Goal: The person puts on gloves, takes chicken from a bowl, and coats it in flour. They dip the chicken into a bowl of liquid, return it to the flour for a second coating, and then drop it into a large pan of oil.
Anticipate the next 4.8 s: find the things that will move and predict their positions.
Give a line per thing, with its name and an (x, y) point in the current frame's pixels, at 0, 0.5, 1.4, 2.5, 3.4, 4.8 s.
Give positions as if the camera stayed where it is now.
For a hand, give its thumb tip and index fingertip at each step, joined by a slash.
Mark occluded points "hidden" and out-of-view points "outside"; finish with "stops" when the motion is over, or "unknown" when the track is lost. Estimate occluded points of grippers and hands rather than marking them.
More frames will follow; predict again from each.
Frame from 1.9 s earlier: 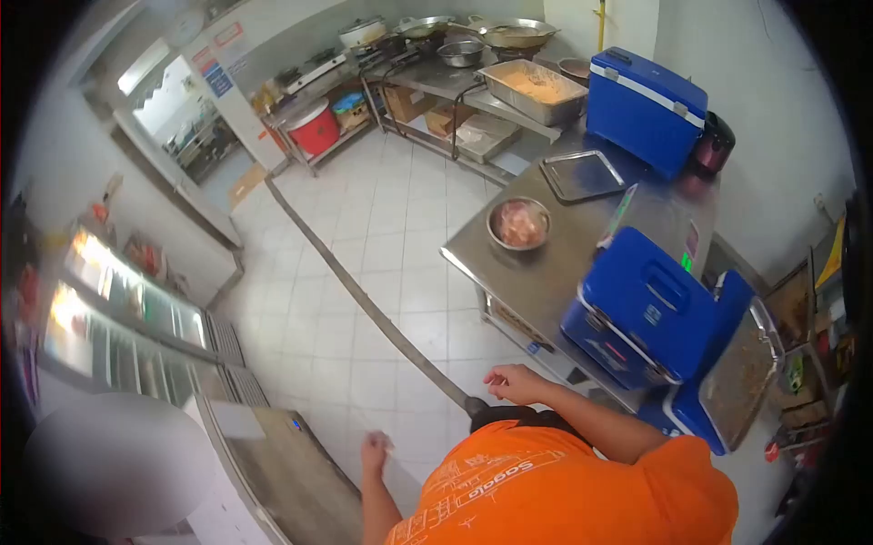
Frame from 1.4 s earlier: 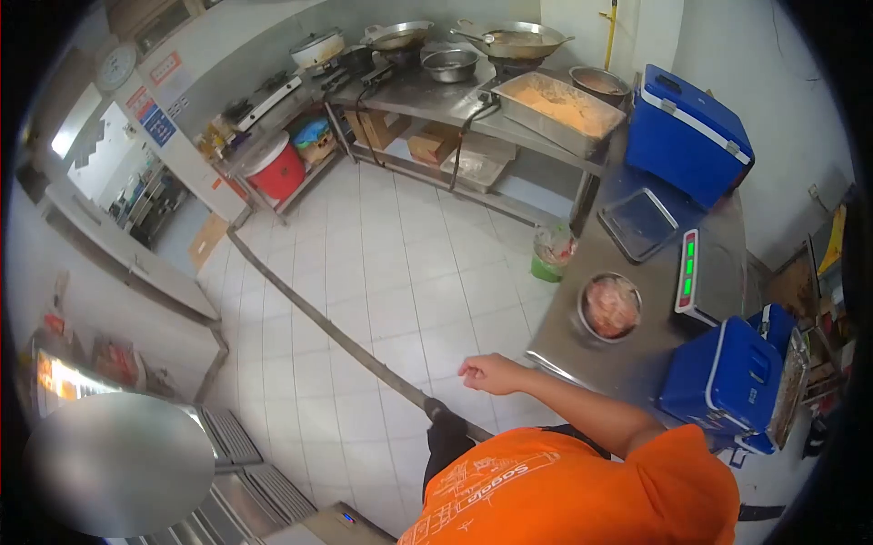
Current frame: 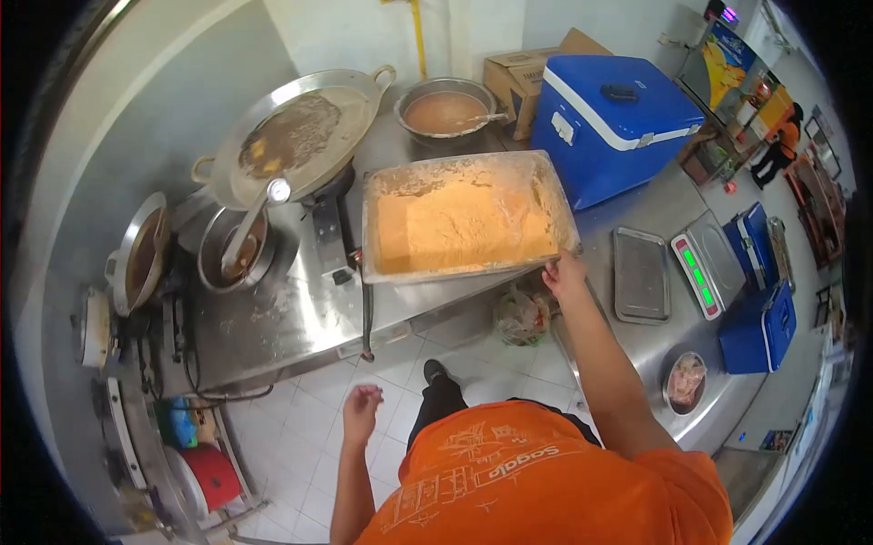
metal tray of orange flour: (467, 215) (484, 232) stops
left hand: (378, 394)/(376, 390) (469, 219)/(471, 207) (508, 222)/(513, 224) (473, 215)/(488, 217) (464, 196)/(505, 185) (498, 196)/(504, 210)
right hand: (553, 249)/(550, 254) (565, 257)/(572, 256) (511, 232)/(516, 231) (489, 241)/(489, 244) (477, 251)/(481, 253) (536, 191)/(536, 190)

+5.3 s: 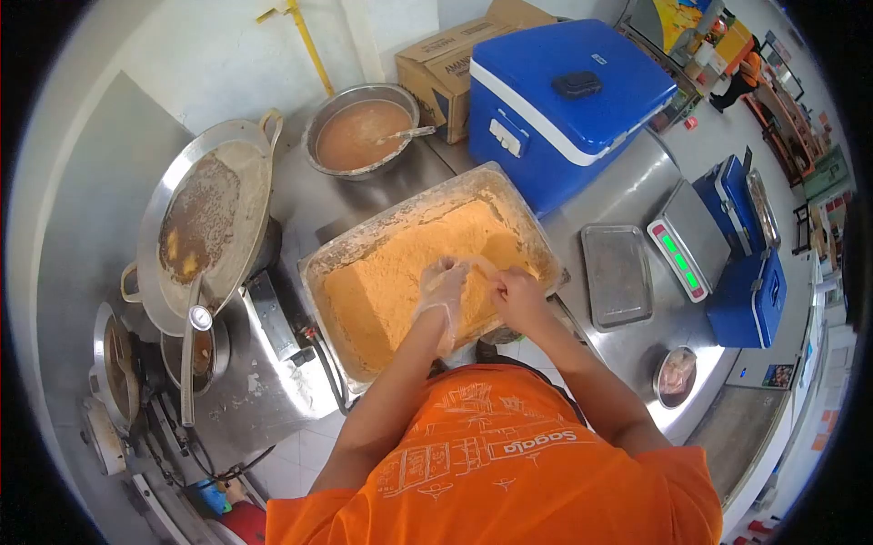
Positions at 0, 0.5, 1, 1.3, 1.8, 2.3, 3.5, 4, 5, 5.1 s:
left hand: (466, 265)/(464, 268) (480, 296)/(444, 251) (464, 311)/(434, 277) (467, 306)/(456, 297) (457, 292)/(457, 293) (464, 294)/(468, 297) (442, 255)/(474, 251) (438, 235)/(472, 231) (385, 248)/(426, 225) (407, 257)/(437, 238)
right hand: (495, 289)/(497, 285) (502, 254)/(512, 254) (516, 234)/(516, 247) (474, 273)/(461, 280) (464, 290)/(454, 285) (459, 254)/(451, 251) (464, 223)/(398, 230) (485, 216)/(419, 212) (481, 224)/(427, 225) (470, 218)/(433, 224)

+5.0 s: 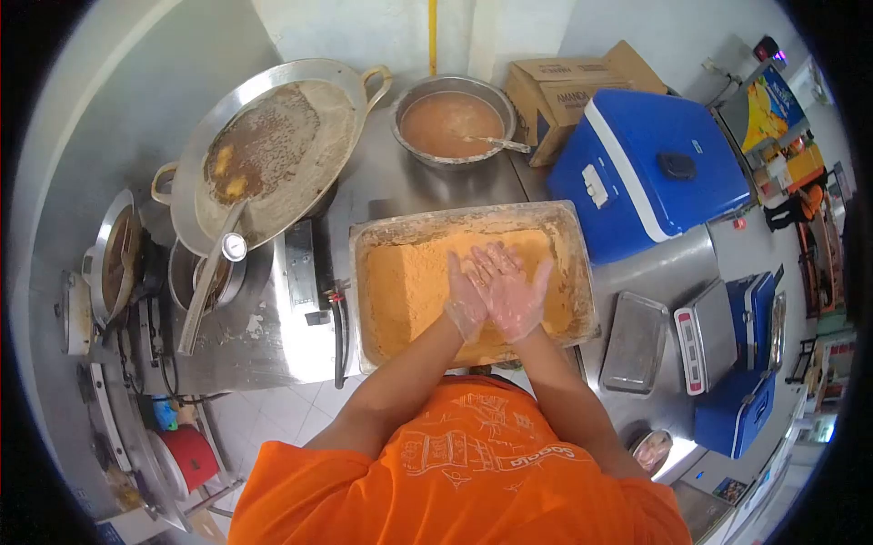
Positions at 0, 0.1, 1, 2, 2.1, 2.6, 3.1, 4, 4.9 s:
left hand: (452, 247)/(497, 240) (467, 262)/(500, 254) (503, 315)/(503, 292) (508, 288)/(507, 270) (517, 307)/(525, 284) (496, 278)/(496, 245) (478, 273)/(480, 246) (455, 264)/(469, 251) (473, 275)/(470, 250)
right hand: (551, 259)/(499, 241) (542, 250)/(502, 241) (488, 266)/(476, 280) (472, 306)/(466, 276) (469, 301)/(464, 271) (455, 303)/(452, 274) (448, 304)/(442, 278) (460, 314)/(461, 275) (559, 285)/(555, 271)

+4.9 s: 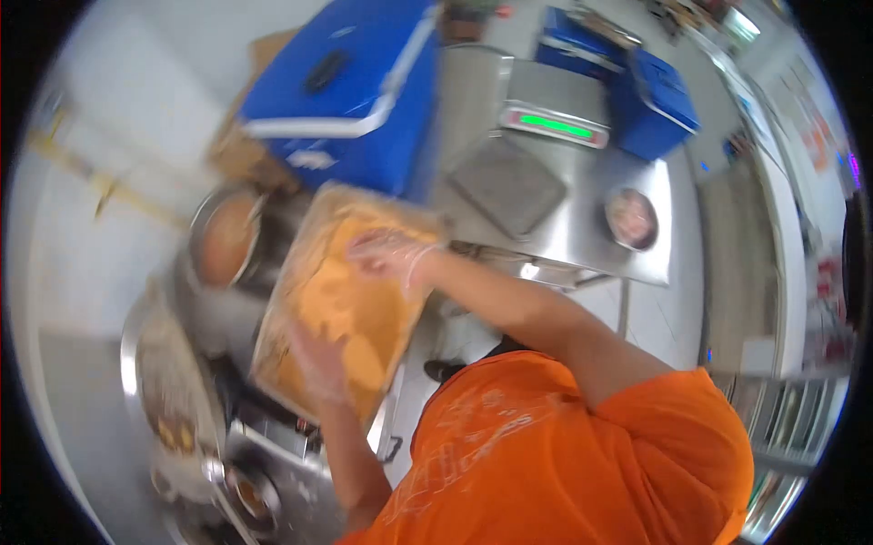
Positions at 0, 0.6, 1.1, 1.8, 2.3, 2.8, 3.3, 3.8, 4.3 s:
left hand: (299, 324)/(295, 306) (328, 271)/(329, 260) (363, 243)/(356, 241) (347, 266)/(339, 266) (348, 291)/(341, 291) (358, 294)/(349, 295) (355, 303)/(347, 305) (354, 310)/(346, 307) (357, 302)/(349, 305)
right hand: (354, 251)/(351, 242) (640, 209)/(640, 197) (648, 178)/(647, 180) (619, 217)/(616, 210) (632, 203)/(631, 196) (621, 207)/(625, 205) (620, 207)/(622, 206) (637, 188)/(636, 185) (669, 172)/(667, 171)

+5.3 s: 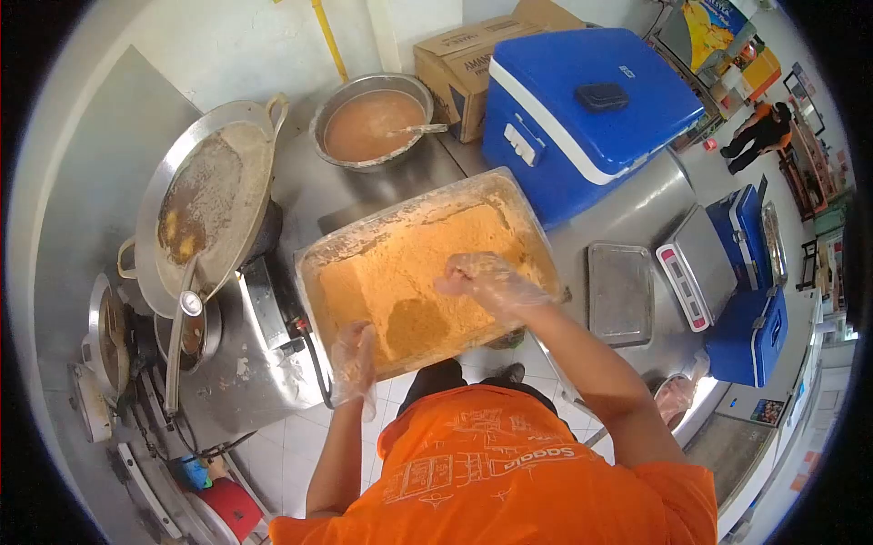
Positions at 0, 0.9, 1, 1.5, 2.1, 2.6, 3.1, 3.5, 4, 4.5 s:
metal tray of orange flour: (427, 279) (413, 266) stops
metal bowl of brownish liquid: (372, 123) (372, 123) (372, 123) (372, 123) (372, 123) (372, 123) (369, 123) (369, 130) (374, 142) (374, 142)
raw chicken piece: (454, 279) (423, 248) stops
left hand: (369, 331)/(366, 325) (413, 331)/(392, 315) (413, 322)/(394, 311) (410, 343)/(391, 337) (370, 341)/(357, 333) (344, 325)/(337, 320) (350, 317)/(337, 318) (351, 318)/(336, 321) (356, 319)/(341, 324) (429, 297)/(419, 290)
right hand: (450, 283)/(450, 274) (679, 372)/(681, 365) (687, 391)/(690, 385) (684, 381)/(687, 369) (485, 309)/(493, 282) (415, 274)/(443, 213) (350, 167)/(367, 159) (354, 172)/(368, 161) (375, 185)/(387, 164) (430, 306)/(440, 291)

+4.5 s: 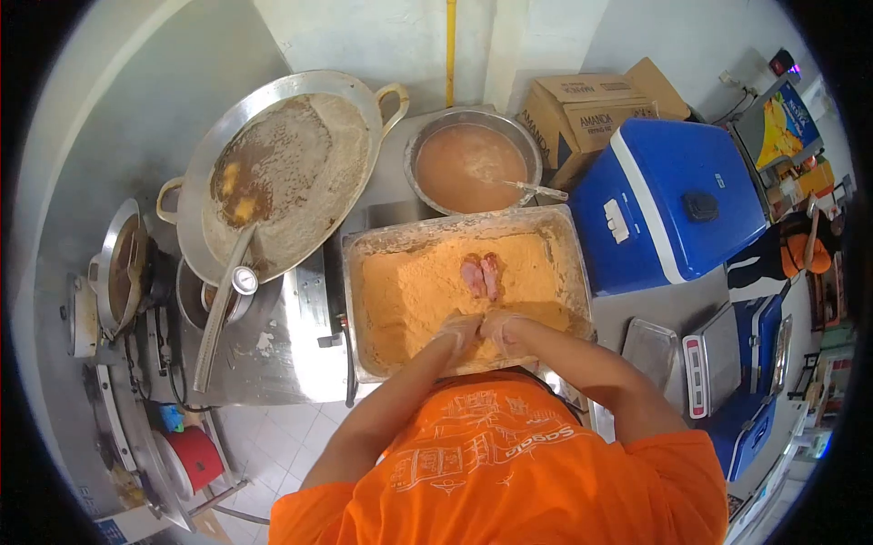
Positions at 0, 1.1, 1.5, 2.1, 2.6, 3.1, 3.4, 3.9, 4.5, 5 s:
raw chicken piece: (480, 275) (463, 285) (456, 289) hidden hidden (458, 306) (459, 298) (462, 307) hidden hidden
left hand: (489, 334)/(477, 323) (433, 285)/(423, 291) (435, 296)/(424, 287) (462, 303)/(459, 303) (445, 282)/(433, 274) (448, 308)/(438, 306) (448, 312)/(446, 311) (442, 308)/(433, 302) (448, 300)/(442, 294) (436, 327)/(424, 315)
right hand: (478, 338)/(487, 324) (469, 307)/(477, 296) (468, 284)/(478, 259) (464, 315)/(472, 296) (456, 303)/(449, 281) (479, 315)/(476, 306) (467, 307)/(464, 301) (474, 288)/(472, 280) (457, 307)/(459, 301) (466, 311)/(467, 300)

